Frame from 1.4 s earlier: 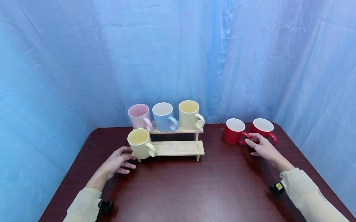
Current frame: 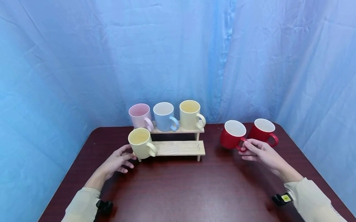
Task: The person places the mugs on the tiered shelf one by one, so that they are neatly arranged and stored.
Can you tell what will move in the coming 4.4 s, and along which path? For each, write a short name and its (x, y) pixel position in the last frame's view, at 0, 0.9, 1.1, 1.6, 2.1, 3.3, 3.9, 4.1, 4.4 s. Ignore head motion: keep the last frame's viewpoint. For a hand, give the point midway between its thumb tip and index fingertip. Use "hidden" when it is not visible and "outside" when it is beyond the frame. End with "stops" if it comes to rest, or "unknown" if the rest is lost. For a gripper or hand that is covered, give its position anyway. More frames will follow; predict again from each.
red mug with white interior: (233, 134) (198, 138) (190, 137) (176, 139) (169, 138) (165, 141) stops
right hand: (245, 146) (216, 150) (205, 148) (191, 147) (184, 146) (190, 141) (260, 126) (276, 128) (278, 134)

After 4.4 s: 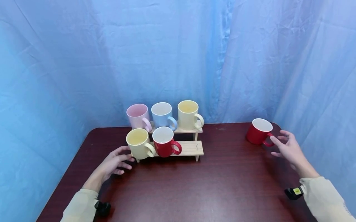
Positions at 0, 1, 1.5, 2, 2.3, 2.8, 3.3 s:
red mug with white interior: (259, 131) (259, 132) (258, 132) (245, 131) (232, 132) (210, 138) (197, 138)
right hand: (276, 133) (266, 139) (265, 140) (254, 141) (244, 144) (225, 149) (210, 148)

